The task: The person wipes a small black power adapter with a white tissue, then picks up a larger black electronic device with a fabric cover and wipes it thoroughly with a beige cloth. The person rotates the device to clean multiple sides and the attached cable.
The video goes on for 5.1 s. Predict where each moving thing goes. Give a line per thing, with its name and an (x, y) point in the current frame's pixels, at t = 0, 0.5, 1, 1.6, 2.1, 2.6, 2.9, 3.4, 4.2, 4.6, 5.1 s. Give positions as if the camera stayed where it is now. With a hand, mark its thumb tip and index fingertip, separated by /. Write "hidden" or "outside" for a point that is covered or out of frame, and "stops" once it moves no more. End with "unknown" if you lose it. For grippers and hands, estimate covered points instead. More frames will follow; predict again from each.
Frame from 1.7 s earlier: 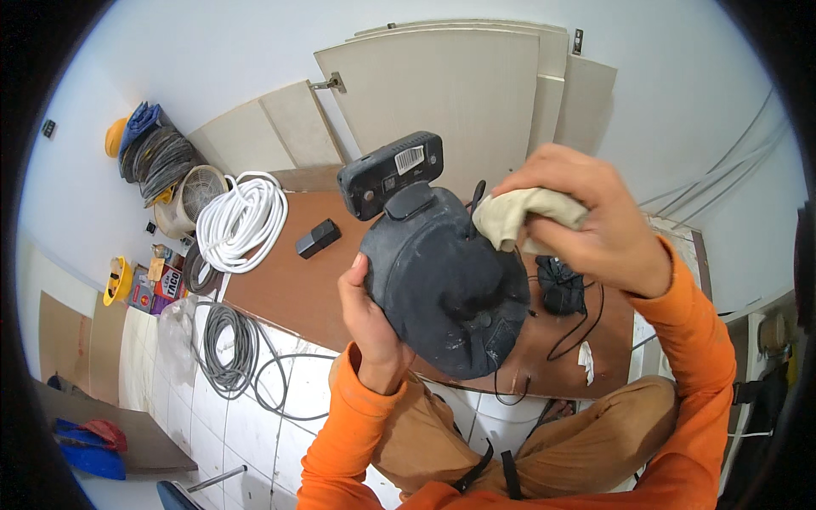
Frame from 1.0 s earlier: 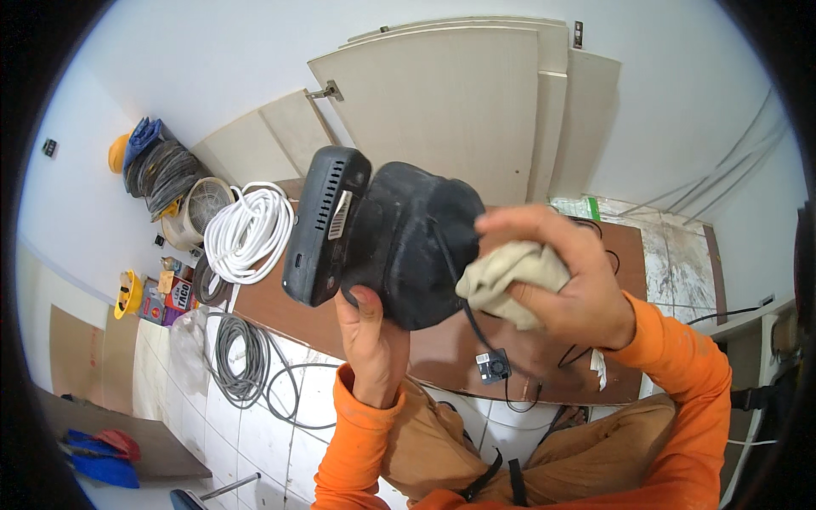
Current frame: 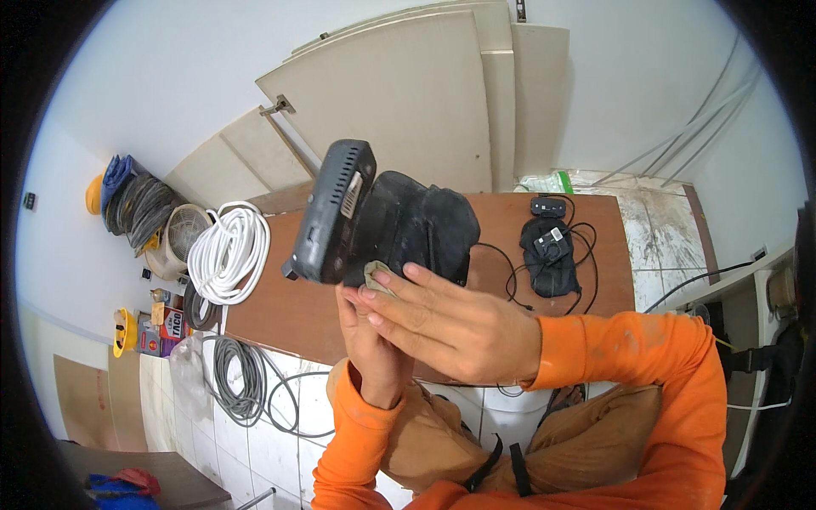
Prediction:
black cap with attached camera device and cable: (386, 227) (382, 249) (365, 245) (352, 246) (366, 252) (376, 240) (386, 261) (380, 268) (331, 272) (349, 283) (318, 300)
beige cloth: (379, 277) (427, 256) (382, 302) (381, 279) (380, 236) (370, 287) (426, 300) (481, 224) (489, 259) (461, 268) (489, 271)
left hand: (347, 297)/(358, 255) (338, 281)/(366, 229) (323, 270)/(348, 230) (313, 281)/(339, 237) (332, 273)/(356, 232) (323, 271)/(361, 240) (333, 278)/(375, 244) (304, 274)/(339, 237) (259, 296)/(288, 256) (279, 299)/(309, 254) (254, 316)/(284, 259)
right hand: (417, 333)/(383, 312) (437, 258)/(402, 226) (423, 355)/(395, 334) (424, 325)/(386, 303) (417, 289)/(390, 262) (440, 343)/(390, 317) (462, 302)/(422, 296) (510, 226)/(475, 222) (503, 252)/(469, 233) (448, 260)/(434, 232) (469, 274)/(468, 257)

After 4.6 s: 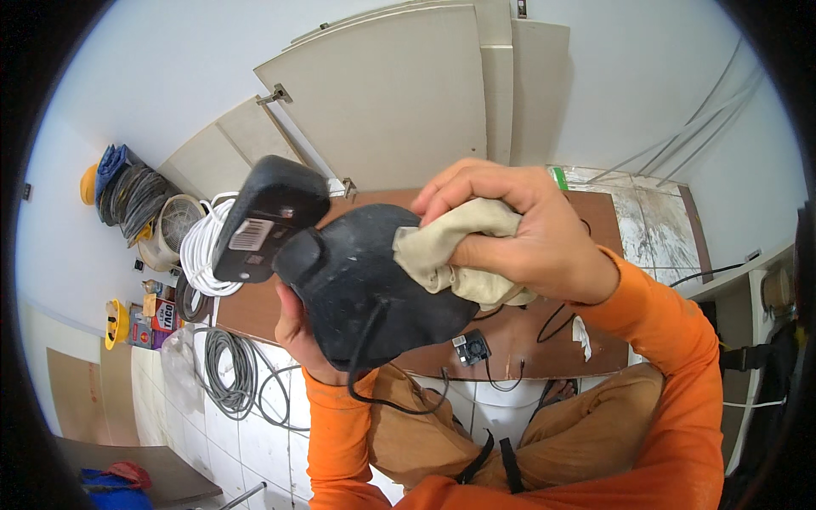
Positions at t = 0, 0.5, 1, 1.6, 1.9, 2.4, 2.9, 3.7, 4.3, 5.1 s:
black cap with attached camera device and cable: (344, 270) (312, 287) (348, 281) (367, 288) (367, 291) (363, 288) (401, 270) (395, 259) (407, 256) (387, 270)
beige cloth: (459, 252) (485, 259) (478, 233) (494, 256) (505, 264) (505, 267) (531, 194) (455, 220) (467, 213) (509, 215)
left hand: (273, 285)/(304, 240) (247, 303)/(279, 245) (252, 305)/(284, 243) (277, 301)/(310, 254) (274, 299)/(315, 251) (278, 298)/(315, 254) (312, 283)/(354, 243) (318, 274)/(375, 231) (332, 272)/(382, 231) (295, 295)/(340, 243)
right hand: (445, 245)/(432, 216) (465, 262)/(465, 245) (490, 217)/(427, 188) (457, 283)/(451, 262) (474, 281)/(458, 263) (466, 290)/(463, 270) (507, 208)/(491, 181) (453, 246)/(446, 220) (479, 232)/(456, 201) (500, 211)/(492, 194)

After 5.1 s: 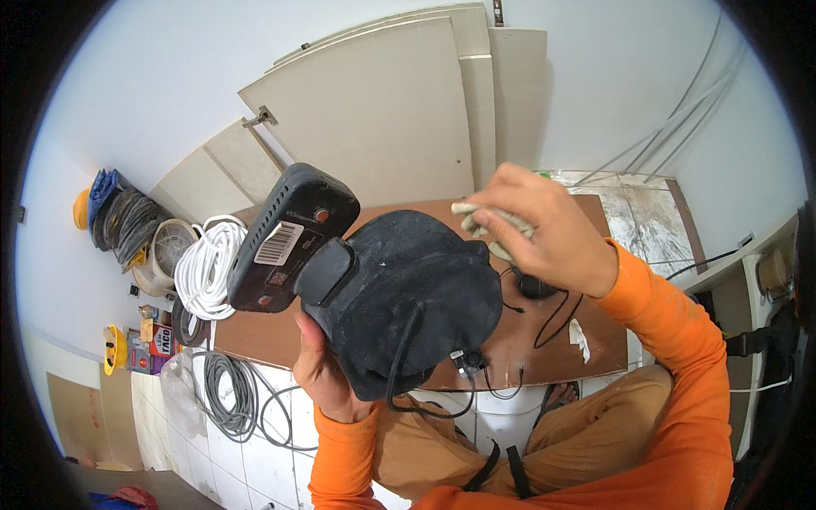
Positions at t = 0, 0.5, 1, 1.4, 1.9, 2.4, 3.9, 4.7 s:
black cap with attached camera device and cable: (376, 287) (398, 277) (388, 274) (384, 274) (407, 274) (409, 279) (401, 278) (390, 282)
beige cloth: (495, 226) (536, 217) (505, 212) (512, 239) (535, 232) (459, 251) (462, 246) (461, 266)
left hand: (287, 315)/(328, 262) (315, 298)/(365, 252) (307, 290)/(351, 252) (305, 288)/(339, 246) (331, 282)/(378, 252) (346, 289)/(390, 259) (345, 301)/(381, 261) (326, 301)/(367, 262)
right hand: (485, 222)/(477, 205) (503, 181)/(486, 157) (512, 205)/(518, 177) (513, 182)/(529, 186) (511, 163)/(508, 188) (479, 260)/(451, 245) (464, 265)/(440, 239) (483, 288)/(445, 270)

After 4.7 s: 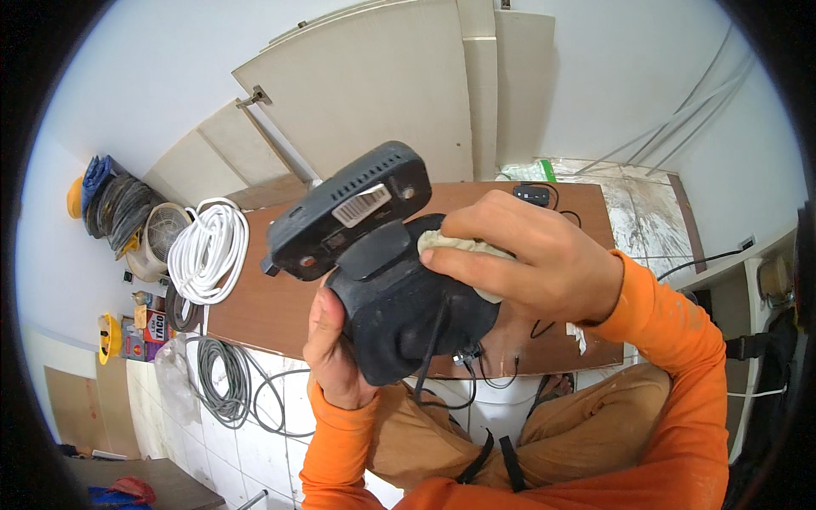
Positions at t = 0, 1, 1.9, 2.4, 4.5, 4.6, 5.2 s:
black cap with attached camera device and cable: (385, 270) (389, 261) (426, 273) (419, 268) (372, 267) (373, 268) (381, 267)
beige cloth: (462, 255) (491, 209) (438, 263) (472, 214) (422, 275) (421, 276) (408, 306)
left hand: (317, 291)/(361, 249) (315, 274)/(354, 244) (369, 267)/(418, 249) (346, 271)/(397, 251) (327, 280)/(382, 254) (327, 279)/(384, 253) (319, 262)/(369, 232)
right hand: (483, 279)/(444, 259) (499, 207)/(475, 190) (471, 281)/(443, 260) (492, 235)/(474, 218) (432, 268)/(399, 244) (430, 269)/(396, 244) (436, 337)/(401, 307)

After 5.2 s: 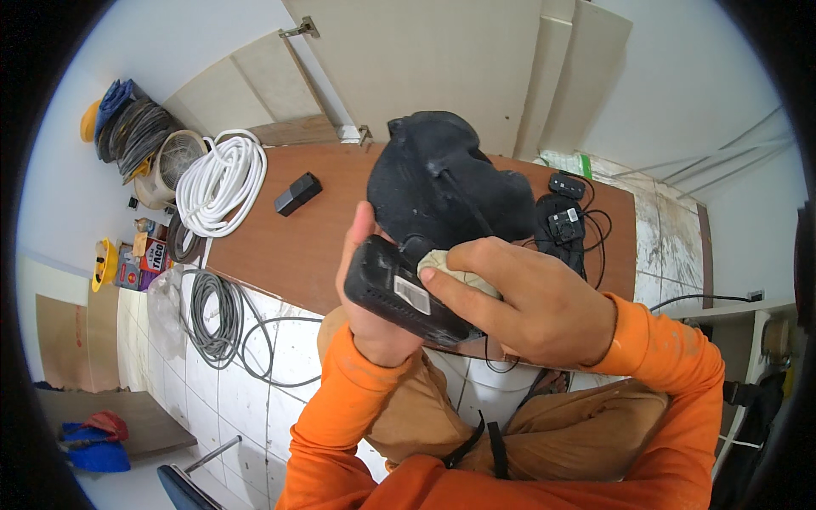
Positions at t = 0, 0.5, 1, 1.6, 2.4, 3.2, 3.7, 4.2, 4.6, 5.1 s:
black cap with attached camera device and cable: (427, 223) (426, 207) (409, 229) (380, 221) (428, 211) (454, 224) (442, 226) (425, 226) (398, 225) (417, 224)
beige cloth: (453, 272) (440, 252) (465, 283) (469, 262) (491, 253) (485, 269) (488, 279) (497, 283) (503, 277) (514, 247)
left hand: (356, 205)/(422, 182) (343, 207)/(426, 192) (315, 229)/(392, 192) (277, 247)/(353, 191) (369, 242)/(465, 216) (387, 246)/(472, 223) (376, 261)/(457, 218) (353, 280)/(436, 225) (285, 276)/(347, 211) (326, 224)/(386, 189)
right hand: (475, 311)/(447, 271) (463, 276)/(427, 238) (485, 299)/(451, 265) (477, 297)/(452, 260) (495, 276)/(467, 231) (496, 290)/(470, 272) (499, 288)/(479, 262) (495, 288)/(482, 256) (498, 272)/(487, 259) (518, 268)/(492, 237)

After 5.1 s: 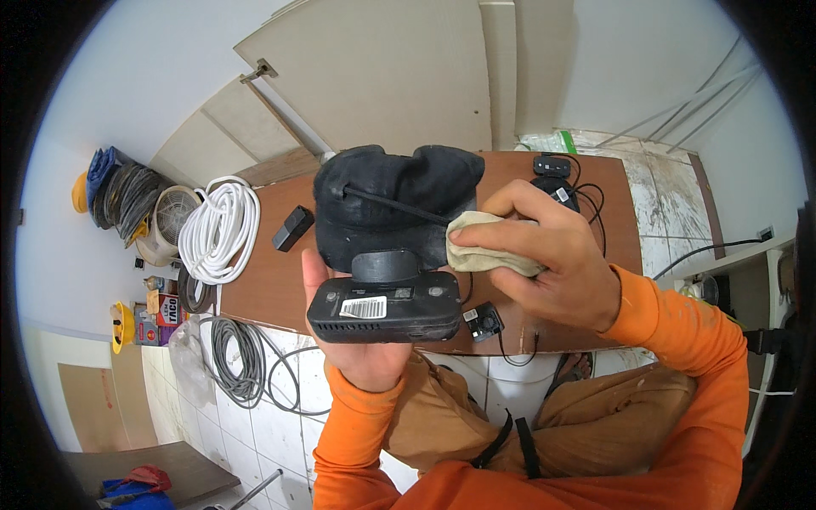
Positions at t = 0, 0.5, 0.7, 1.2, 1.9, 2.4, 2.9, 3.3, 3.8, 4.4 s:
black cap with attached camera device and cable: (389, 242) (379, 244) (373, 245) (367, 250) (340, 220) (413, 235) (430, 247) (431, 247) (424, 245) (415, 243)
beige cloth: (487, 245) (484, 245) (527, 232) (496, 341) (463, 404) (498, 254) (509, 264) (495, 278) (493, 265) (529, 243)
left hand: (307, 259)/(350, 217) (305, 259)/(348, 224) (298, 257)/(340, 213) (276, 278)/(343, 223) (289, 268)/(335, 204) (332, 251)/(386, 214) (365, 253)/(419, 229) (357, 255)/(410, 228) unknown
right hand: (498, 264)/(459, 241) (483, 262)/(463, 251) (522, 229)/(498, 211) (483, 332)/(452, 320) (470, 405)/(433, 401) (507, 259)/(461, 255) (517, 279)/(499, 273) (513, 288)/(496, 280) (499, 286)/(488, 281) (529, 257)/(497, 247)

